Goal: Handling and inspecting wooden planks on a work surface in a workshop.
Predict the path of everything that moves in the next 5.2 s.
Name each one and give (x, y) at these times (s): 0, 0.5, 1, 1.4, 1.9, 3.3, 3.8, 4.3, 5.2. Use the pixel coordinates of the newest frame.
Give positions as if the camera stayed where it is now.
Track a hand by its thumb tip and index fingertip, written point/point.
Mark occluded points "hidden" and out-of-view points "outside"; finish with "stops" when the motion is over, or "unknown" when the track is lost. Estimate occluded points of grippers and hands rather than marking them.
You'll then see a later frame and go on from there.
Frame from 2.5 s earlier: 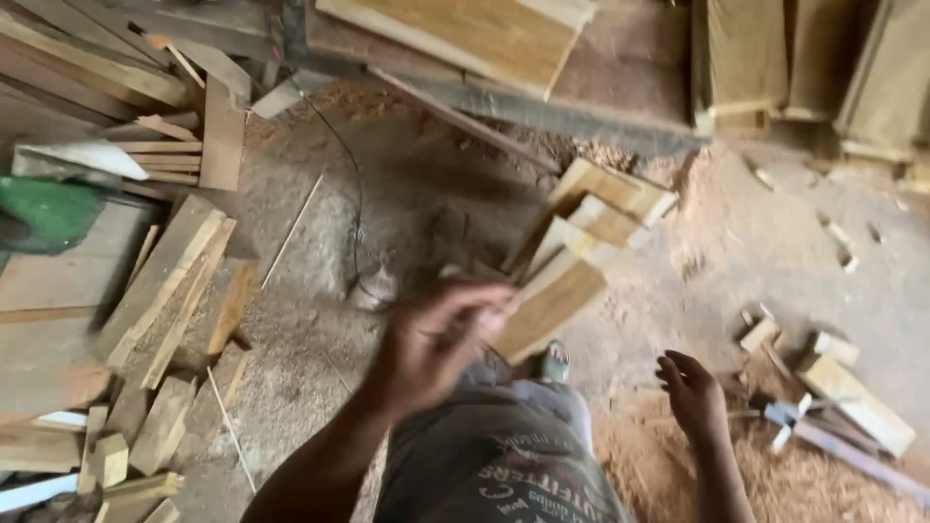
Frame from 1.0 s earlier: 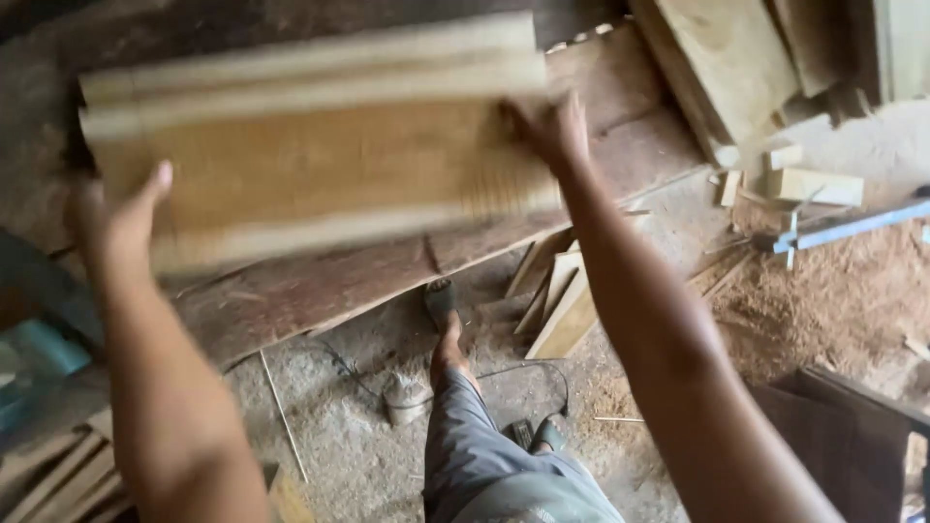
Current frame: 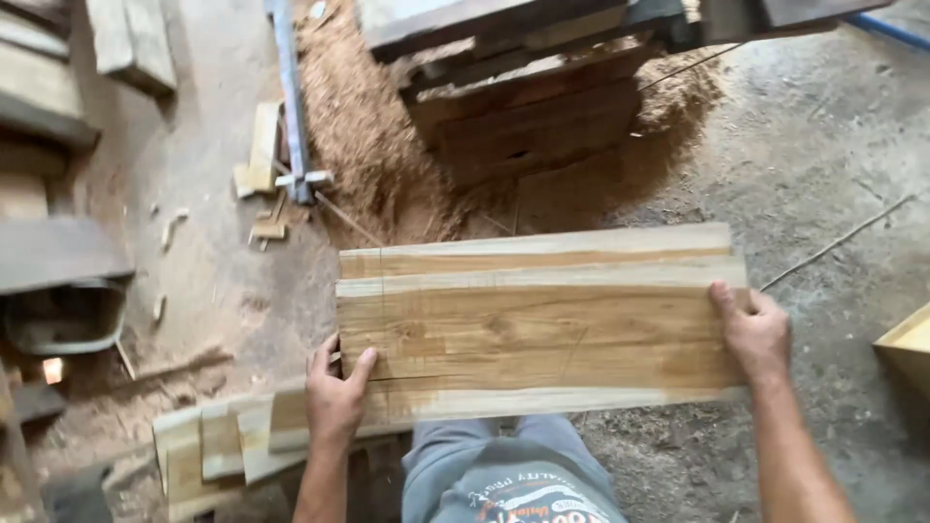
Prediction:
wooden plank with pale edges: (541, 340) (702, 134) outside outside (752, 85) hidden outside (914, 10) outside
stacked wooden planks with a dark knot: (535, 248) (713, 70) outside outside outside outside outside outside (673, 130)
left hand: (372, 350)/(344, 333) (574, 104)/(542, 87) outside outside (624, 53)/(596, 61) outside outside outside (581, 142)/(577, 150)
right hand: (712, 287)/(723, 297) (893, 137)/(889, 146) outside outside (899, 46)/(895, 51) unknown

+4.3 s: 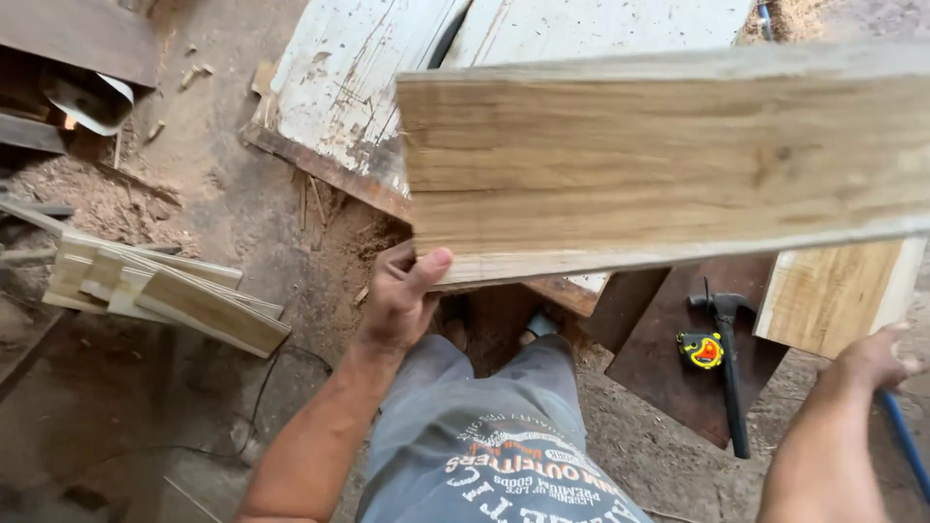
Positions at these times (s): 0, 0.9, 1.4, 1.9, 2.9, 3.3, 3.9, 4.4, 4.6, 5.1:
wooden plank with pale edges: (836, 295) (797, 286) stops
stacked wooden planks with a dark knot: (668, 163) (527, 279) (560, 300) (580, 267) (562, 259) (544, 261) (577, 273) (584, 254) stops
left hand: (442, 256)/(452, 255) (370, 264)/(380, 264) (474, 308)/(492, 288) (481, 284)/(499, 268) (472, 271)/(486, 252) (464, 269)/(484, 251) (490, 300)/(482, 250) (486, 293)/(479, 247) stops
right hand: (897, 323)/(868, 310) (699, 395)/(687, 371) (679, 406)/(693, 390) (642, 388)/(696, 352) (647, 372)/(695, 340) (636, 370)/(688, 339) (646, 375)/(695, 347) (647, 365)/(688, 333) (647, 364)/(691, 333) (648, 358)/(695, 328)

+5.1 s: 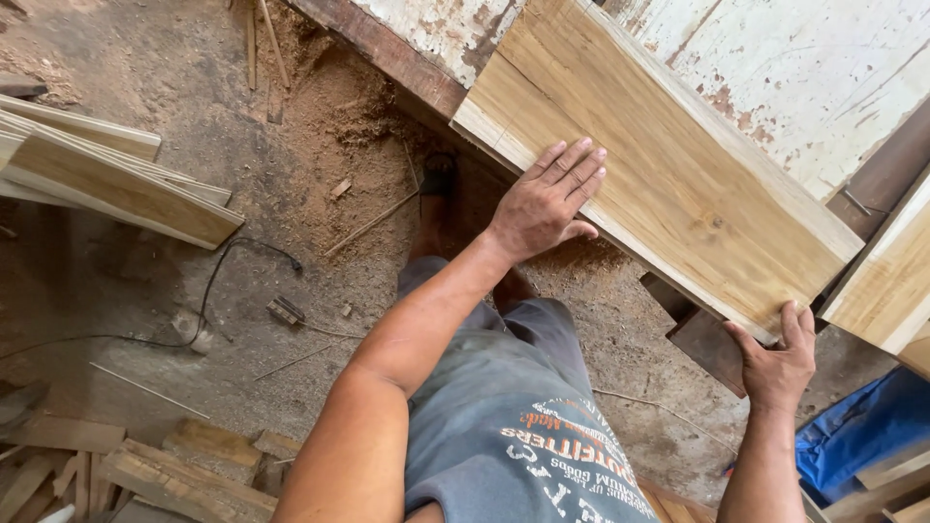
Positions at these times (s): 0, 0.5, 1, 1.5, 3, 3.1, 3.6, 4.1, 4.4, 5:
stacked wooden planks with a dark knot: (654, 164) (653, 160) (655, 156) (656, 151) (682, 138) (684, 134) (698, 120) (703, 109) stops
left hand: (599, 239)/(601, 169) (599, 236)/(602, 167) (597, 233)/(604, 163) (598, 227)/(607, 159) (618, 203)/(626, 128) (620, 201)/(628, 126) (631, 186)/(638, 111) (641, 173)/(642, 98) (637, 168)/(646, 94) (641, 161)/(648, 85)
right hand: (728, 324)/(788, 306) (736, 323)/(794, 304) (739, 320)/(799, 299) (741, 318)/(799, 298) (755, 303)/(812, 282) (755, 301)/(812, 280) (767, 288)/(821, 266) (772, 282)/(832, 261) (773, 279)/(836, 260) (771, 271)/(821, 258)

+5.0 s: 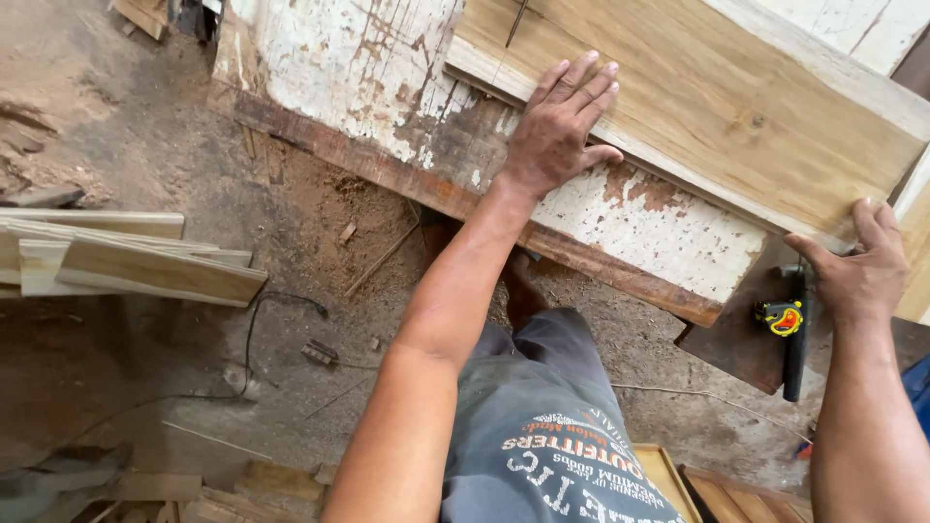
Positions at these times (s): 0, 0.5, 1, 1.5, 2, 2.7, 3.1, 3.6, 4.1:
stacked wooden planks with a dark knot: (690, 87) (701, 99) (714, 107) (724, 181) (667, 217) (716, 144) (733, 172) (727, 190) (716, 193)
left hand: (623, 157)/(615, 79) (630, 153)/(614, 79) (633, 141)/(618, 65) (631, 268)/(633, 199) (553, 251)/(540, 242) outside outside outside outside
right hand: (794, 242)/(849, 219) (787, 234)/(847, 209) (795, 224)/(863, 195) (843, 259)/(878, 250) (759, 207)/(833, 179) (768, 230)/(778, 222) (740, 258)/(742, 254) (747, 276)/(763, 271) (737, 284)/(753, 276)

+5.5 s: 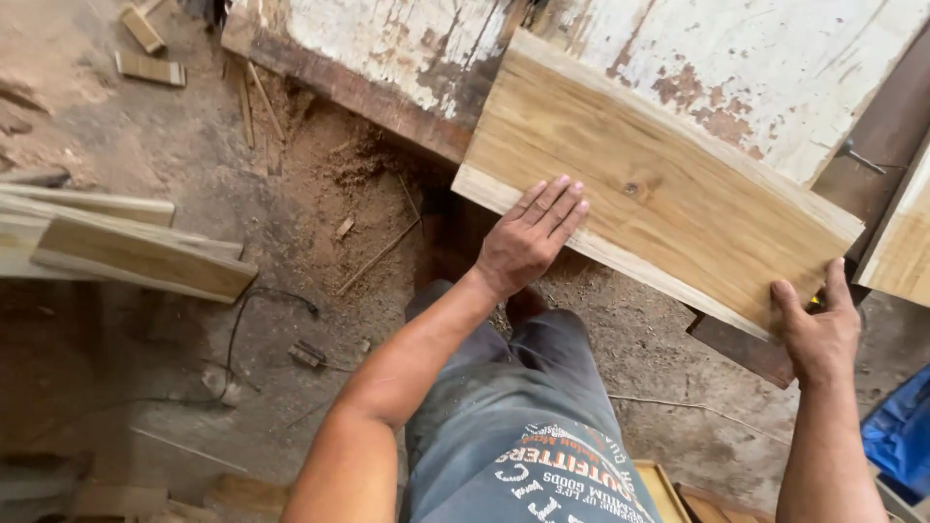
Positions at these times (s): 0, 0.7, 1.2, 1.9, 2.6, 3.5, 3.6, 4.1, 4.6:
stacked wooden planks with a dark knot: (651, 186) (653, 170) (652, 168) (654, 164) (642, 178) (648, 165) (647, 167) (643, 172) (647, 162)
left hand: (560, 227)/(581, 197) (589, 251)/(582, 192) (588, 250)/(582, 188) (592, 247)/(584, 186) (583, 259)/(576, 201) (585, 247)/(581, 190) (583, 246)/(578, 190) (577, 248)/(574, 194) (581, 239)/(578, 187)
right hand: (774, 285)/(836, 262) (785, 279)/(844, 254) (787, 278)/(845, 253) (791, 276)/(854, 253) (785, 286)/(843, 262) (785, 281)/(843, 260) (784, 282)/(842, 259) (778, 284)/(834, 263) (781, 273)/(837, 252)

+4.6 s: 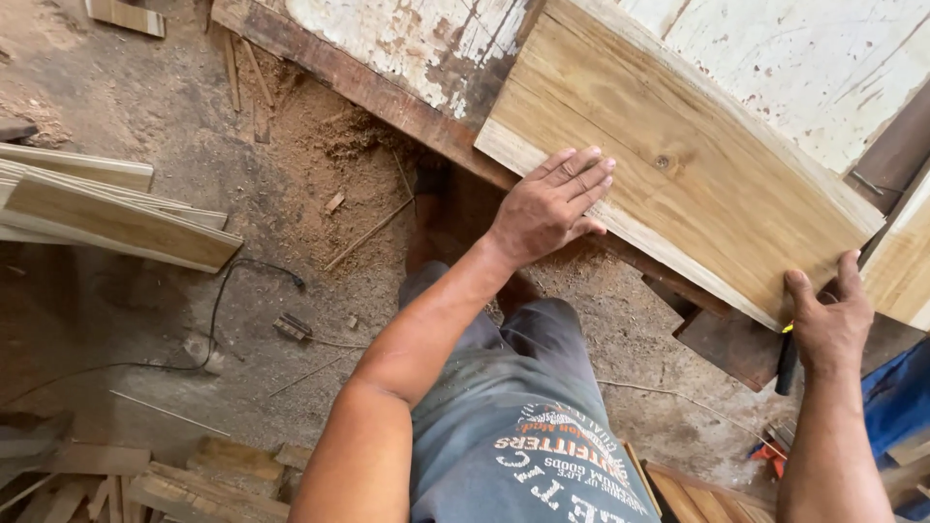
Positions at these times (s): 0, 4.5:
stacked wooden planks with a dark knot: (674, 157) (724, 178)
left hand: (607, 233)/(609, 178) (654, 201)/(648, 198)

